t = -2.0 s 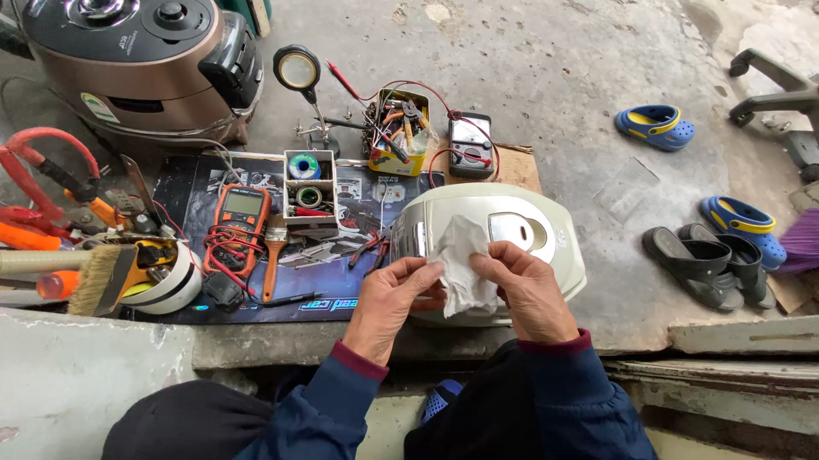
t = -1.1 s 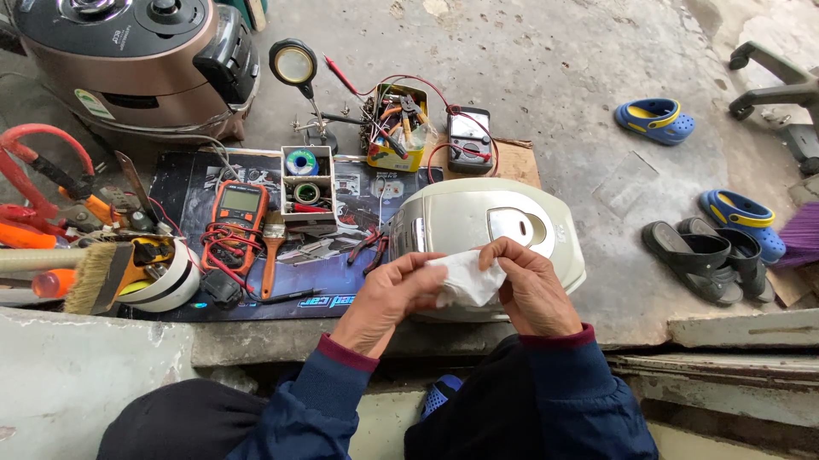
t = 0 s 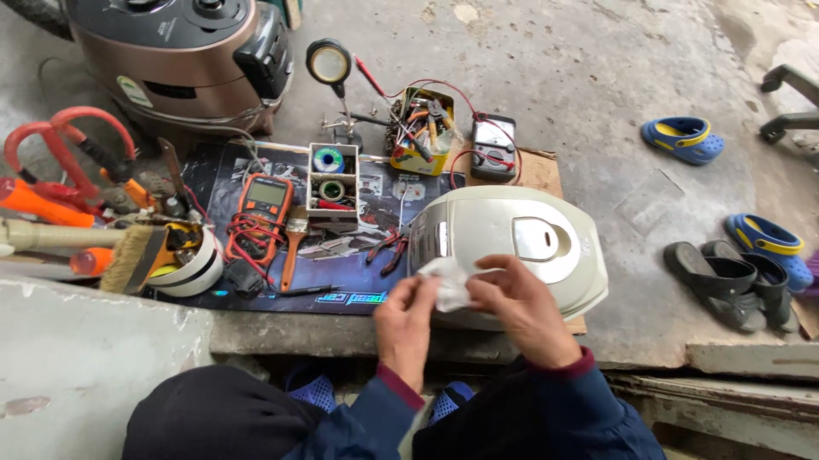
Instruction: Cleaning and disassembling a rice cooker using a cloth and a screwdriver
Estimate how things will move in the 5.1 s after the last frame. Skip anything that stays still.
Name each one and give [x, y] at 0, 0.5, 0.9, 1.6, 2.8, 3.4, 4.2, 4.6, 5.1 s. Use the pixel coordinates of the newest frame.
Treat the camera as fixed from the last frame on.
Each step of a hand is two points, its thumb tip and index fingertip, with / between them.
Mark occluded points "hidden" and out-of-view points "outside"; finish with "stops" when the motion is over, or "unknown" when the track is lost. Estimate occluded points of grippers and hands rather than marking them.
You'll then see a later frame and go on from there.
white cleaning cloth: [447, 282] [429, 261] [434, 219] [449, 211] [549, 277] [557, 288] [569, 304] [585, 298] [540, 311]
cream white rice cooker: [508, 253] [506, 252] [511, 252] [517, 254] [536, 255] [529, 247] [553, 252] [491, 239] [519, 252]
left hand: [430, 286]/[436, 282] [450, 299]/[438, 267] [440, 239]/[439, 220] [464, 230]/[460, 220] [529, 316]/[555, 298] [578, 279]/[603, 264] [577, 296]/[562, 278] [442, 206]/[399, 180] [512, 210]/[482, 178]
right hand: [476, 288]/[475, 265] [584, 227]/[595, 220] [577, 227]/[587, 223] [579, 233]/[590, 226] [599, 331]/[580, 318] [582, 283]/[590, 268] [568, 307]/[569, 291] [569, 304]/[582, 297] [535, 314]/[545, 307]

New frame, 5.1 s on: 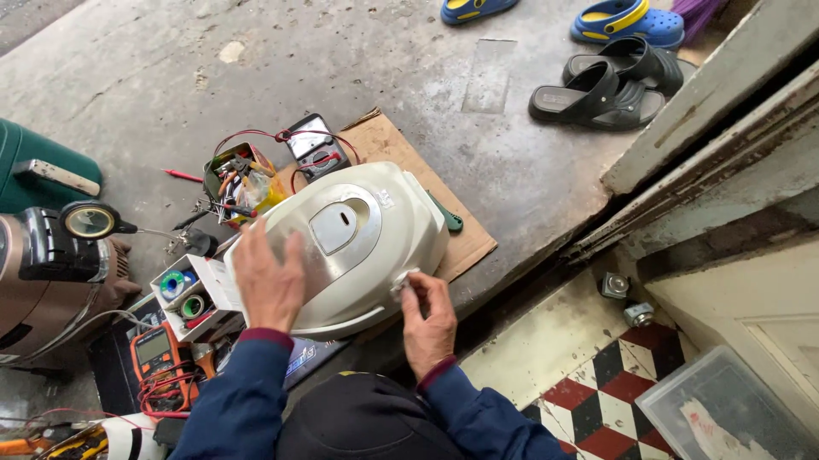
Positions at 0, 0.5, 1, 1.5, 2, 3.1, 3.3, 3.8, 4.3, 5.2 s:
white cleaning cloth: [404, 281] [432, 206] [408, 178] [443, 215] [424, 174] [464, 274] [438, 267] [411, 211] [452, 225] [287, 249]
cream white rice cooker: [346, 249] [345, 240] [351, 234] [350, 236] [339, 237] [363, 251] [346, 243] [351, 248] [347, 254] [273, 297]
left hand: [294, 230]/[265, 218] [338, 219]/[309, 202] [343, 225]/[314, 203] [345, 228]/[314, 202] [324, 251]/[278, 220] [271, 230]/[286, 236] [286, 252]/[256, 263] [292, 256]/[257, 267] [307, 281]/[270, 274] [220, 300]/[242, 268]
right hand: [402, 287]/[406, 274] [434, 208]/[431, 198] [411, 167]/[406, 164] [448, 210]/[442, 202] [426, 175]/[428, 176] [456, 284]/[457, 278] [440, 270]/[439, 266] [417, 209]/[414, 206] [453, 227]/[447, 223] [234, 283]/[224, 272]

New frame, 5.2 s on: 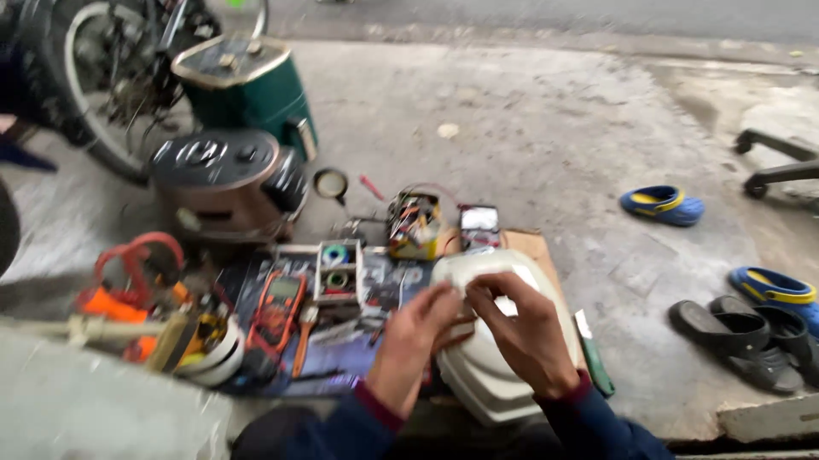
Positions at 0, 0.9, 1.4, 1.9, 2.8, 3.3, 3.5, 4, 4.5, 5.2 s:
white cleaning cloth: [461, 294] [365, 322] [326, 334] stops
cream white rice cooker: [496, 332] [515, 347] [491, 336] [541, 293] [498, 325] [488, 314] [471, 322] [464, 334] [488, 312] [482, 324]
left hand: [447, 306]/[456, 292] [411, 304]/[406, 286] [454, 251]/[443, 263] [429, 223]/[441, 211] [411, 253]/[418, 270] [414, 240]/[420, 257] [404, 244]/[413, 257] [398, 257]/[409, 277] [405, 258]/[428, 268] [413, 303]/[404, 304]
right hand: [475, 303]/[472, 292] [583, 415]/[562, 417] unknown

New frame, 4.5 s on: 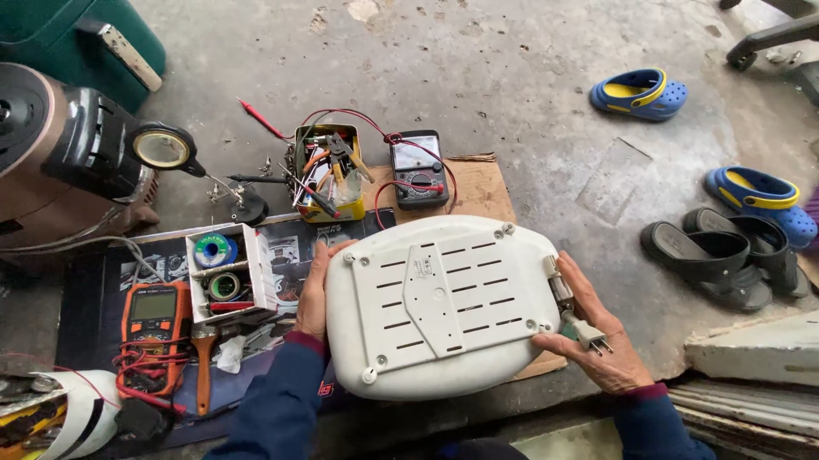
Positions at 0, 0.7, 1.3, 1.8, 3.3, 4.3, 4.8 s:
cream white rice cooker: [443, 307] [437, 296] [461, 295] [464, 297] [468, 297] [447, 300] [449, 302]
left hand: [313, 248]/[353, 244] [339, 306]/[331, 294] [396, 424]/[371, 402] [392, 438]/[376, 411] [395, 435]/[377, 408] [390, 423]/[372, 393] [391, 416]/[373, 387]
right hand: [532, 347]/[554, 259] [528, 377]/[556, 332] [528, 330]/[540, 295] [502, 404]/[540, 329] [503, 405]/[538, 328] [503, 394]/[544, 322] [519, 257]/[522, 243]

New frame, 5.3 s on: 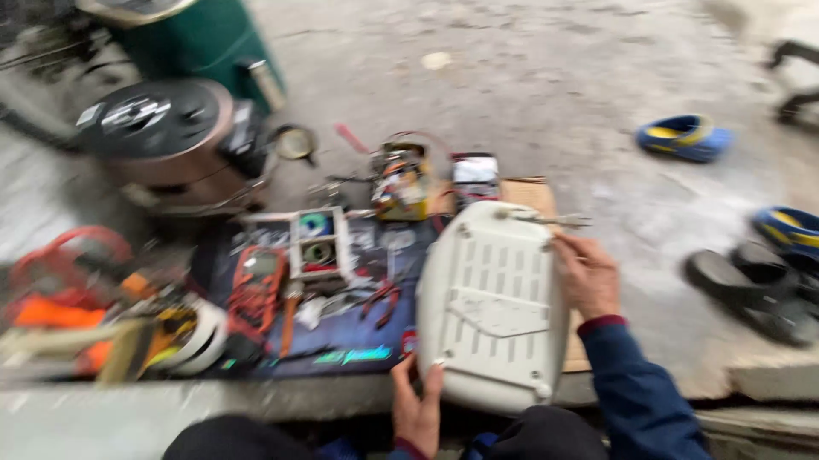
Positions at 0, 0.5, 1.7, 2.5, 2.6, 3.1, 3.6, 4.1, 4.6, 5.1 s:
cream white rice cooker: [493, 307] [500, 282] [500, 282] [500, 282] [500, 282] [500, 282] [500, 282] [500, 282] [500, 282] [493, 290]
orange-handled screwdriver: [88, 368] [88, 368] [88, 368] [88, 368] [88, 368] [136, 340] [191, 308] [254, 272] [429, 294] [611, 385]
left hand: [436, 373]/[417, 356] [390, 384]/[398, 360] [213, 334]/[154, 314] [217, 383]/[207, 369] [213, 380]/[194, 370] [216, 377]/[183, 365] [219, 381]/[188, 366] [209, 345]/[204, 315] [351, 343]/[357, 326] [476, 390]/[420, 323]
right hand: [555, 246]/[553, 238] [510, 273]/[506, 258] [347, 345]/[341, 338] [98, 343]/[89, 340] [113, 327]/[118, 326] [62, 357]/[81, 352] [32, 361]/[43, 344] [288, 268]/[286, 237] [466, 280]/[469, 252] [622, 377]/[658, 364]

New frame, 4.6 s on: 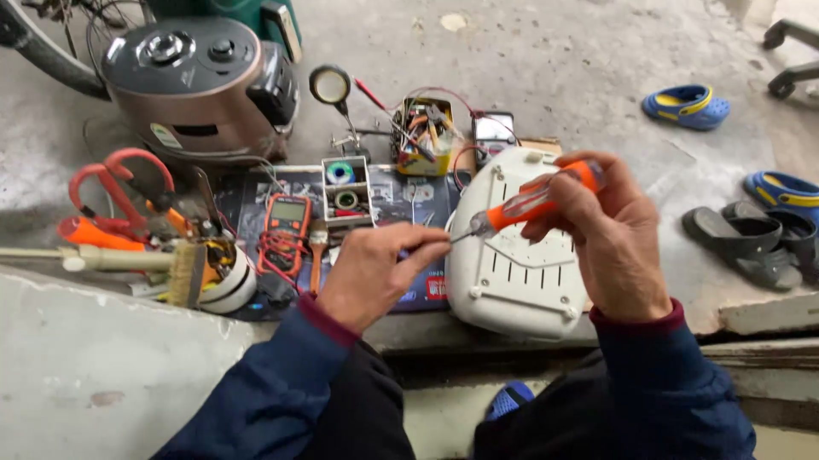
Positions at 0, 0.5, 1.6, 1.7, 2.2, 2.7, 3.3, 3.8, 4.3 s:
cream white rice cooker: [518, 249] [513, 247] [522, 247] [523, 246] [525, 245] [528, 245] [559, 247] stops
orange-handled screwdriver: [518, 207] [661, 299] [649, 307] [648, 306] [644, 308] [622, 312] [601, 307] [604, 300] [608, 294]
left hand: [441, 251]/[444, 238] [517, 321]/[464, 262] [522, 336]/[468, 262] [521, 337]/[468, 262] [520, 336]/[467, 263] [517, 328]/[465, 259] [589, 322]/[601, 295] [573, 307]/[571, 305] [570, 303]/[576, 292]
right hand: [567, 186]/[566, 165] [675, 289]/[711, 275] [661, 299]/[694, 288] [663, 299]/[698, 288] [637, 303]/[666, 290] [612, 302]/[641, 310] [613, 326]/[613, 303] [608, 312]/[612, 303] [606, 276]/[629, 262]

